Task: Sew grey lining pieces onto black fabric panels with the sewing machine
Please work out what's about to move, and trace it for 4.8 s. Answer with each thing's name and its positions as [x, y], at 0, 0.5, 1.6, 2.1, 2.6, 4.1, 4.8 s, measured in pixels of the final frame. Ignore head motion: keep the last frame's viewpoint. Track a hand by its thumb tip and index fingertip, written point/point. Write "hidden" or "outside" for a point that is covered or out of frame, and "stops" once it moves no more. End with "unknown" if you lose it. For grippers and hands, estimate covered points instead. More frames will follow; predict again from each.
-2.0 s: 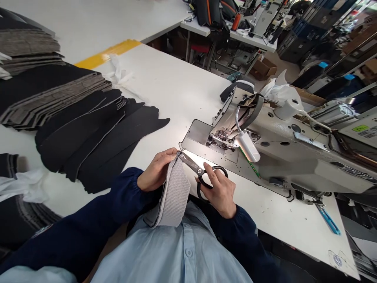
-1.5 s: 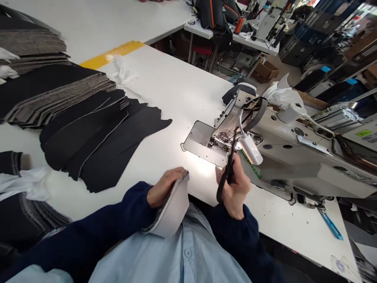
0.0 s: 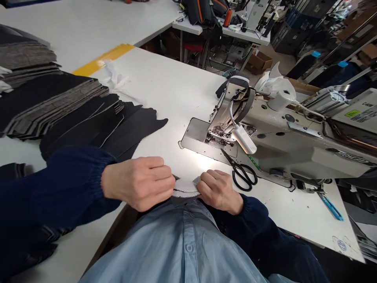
grey and black stitched fabric panel: [185, 189] [173, 174] [179, 156] [184, 150] stops
left hand: [174, 188]/[154, 193] [168, 151]/[154, 154] [191, 145]/[199, 143] [195, 143]/[201, 141] stops
right hand: [198, 182]/[203, 192] [191, 174]/[197, 186] [195, 160]/[193, 151] [201, 155]/[198, 148] [201, 155]/[199, 148] [202, 154]/[199, 149] [199, 158]/[195, 152]

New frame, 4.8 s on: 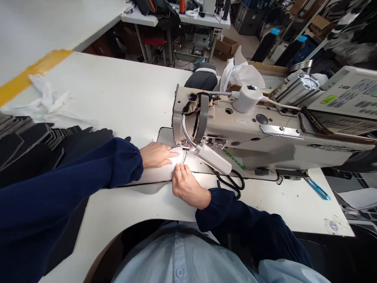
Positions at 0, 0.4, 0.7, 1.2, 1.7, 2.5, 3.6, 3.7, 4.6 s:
grey and black stitched fabric panel: [158, 173] [159, 170] [159, 168] [154, 171] [152, 169] [158, 173] [169, 170] [172, 169] [132, 227]
right hand: [178, 177]/[173, 169] [179, 174]/[174, 169] [179, 170]/[177, 170] [179, 170]/[179, 175] [181, 167]/[179, 171] [181, 163]/[179, 166] [186, 162]/[183, 165] [185, 163]/[182, 166] [156, 197]/[145, 185]

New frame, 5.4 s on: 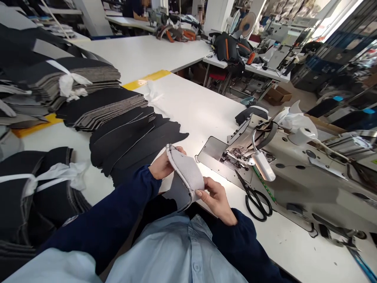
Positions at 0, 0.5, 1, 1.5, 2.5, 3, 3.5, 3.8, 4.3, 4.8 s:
grey and black stitched fabric panel: [184, 179] [185, 177] [198, 174] [187, 170] [181, 194] [178, 199] [177, 198] [182, 197] [184, 180] [196, 165]
narrow grey-backed fabric strip: [118, 131] [118, 131] [118, 131] [127, 127] [190, 179] [190, 182] [189, 183] [196, 182] [198, 183] [205, 180]
left hand: [184, 158]/[179, 158] [189, 137]/[187, 142] [163, 141]/[165, 134] [136, 126]/[140, 126] [202, 168]/[205, 167] [207, 167]/[210, 162] [207, 169]/[212, 162] [213, 170]/[218, 164] [212, 168]/[218, 165] [193, 185]/[206, 187]
right hand: [196, 189]/[197, 187] [195, 199]/[196, 200] [211, 181]/[201, 179] [203, 184]/[193, 172] [193, 190]/[192, 185] [193, 191]/[191, 185] [194, 190]/[192, 186] [198, 191]/[197, 187] [200, 194]/[199, 190] [196, 207]/[194, 206]

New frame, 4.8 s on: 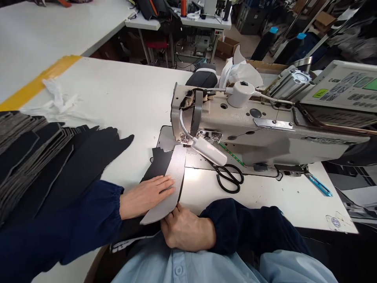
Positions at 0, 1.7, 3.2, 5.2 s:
grey and black stitched fabric panel: [154, 173] [163, 142] [158, 130] [168, 139]
narrow grey-backed fabric strip: [171, 185] [177, 151] [167, 118] [133, 125]
right hand: [167, 224]/[166, 222] [174, 179]/[171, 177] [173, 171]/[172, 173] unknown

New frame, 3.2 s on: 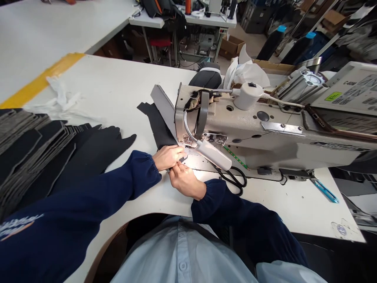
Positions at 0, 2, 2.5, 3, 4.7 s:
grey and black stitched fabric panel: [160, 130] [170, 140] hidden hidden hidden
narrow grey-backed fabric strip: [170, 118] [140, 124] hidden hidden hidden
wide grey-backed fabric piece: hidden outside outside outside [137, 167]
curved black fabric panel: [91, 161] [91, 161] [91, 161] [96, 188] [169, 187]
left hand: [181, 159]/[182, 158] [175, 132]/[174, 126] unknown

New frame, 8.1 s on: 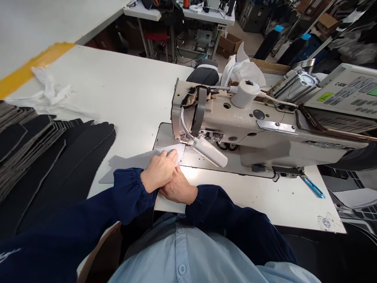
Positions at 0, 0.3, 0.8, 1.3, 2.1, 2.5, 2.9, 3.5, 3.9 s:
wide grey-backed fabric piece: [147, 161] [146, 159] [146, 157] [151, 157] [150, 150] [152, 145] [159, 148] [167, 145] [168, 141]
curved black fabric panel: [151, 206] [149, 206] [146, 207] [163, 198] [168, 186] [169, 183] [174, 172] [176, 173] [178, 174]
left hand: [168, 166]/[176, 156] [167, 164]/[175, 159] [168, 161]/[176, 157] [165, 166]/[176, 156] [163, 154]/[176, 150] [161, 154]/[171, 152] [150, 165]/[164, 164] [158, 173]/[166, 172] [163, 174]/[173, 173]
right hand: [158, 187]/[159, 183] [156, 188]/[158, 179] [157, 188]/[154, 177] [165, 193]/[163, 178] [171, 193]/[169, 176] [170, 194]/[171, 175] [171, 197]/[169, 179] [174, 196]/[169, 190] [172, 200]/[169, 196]

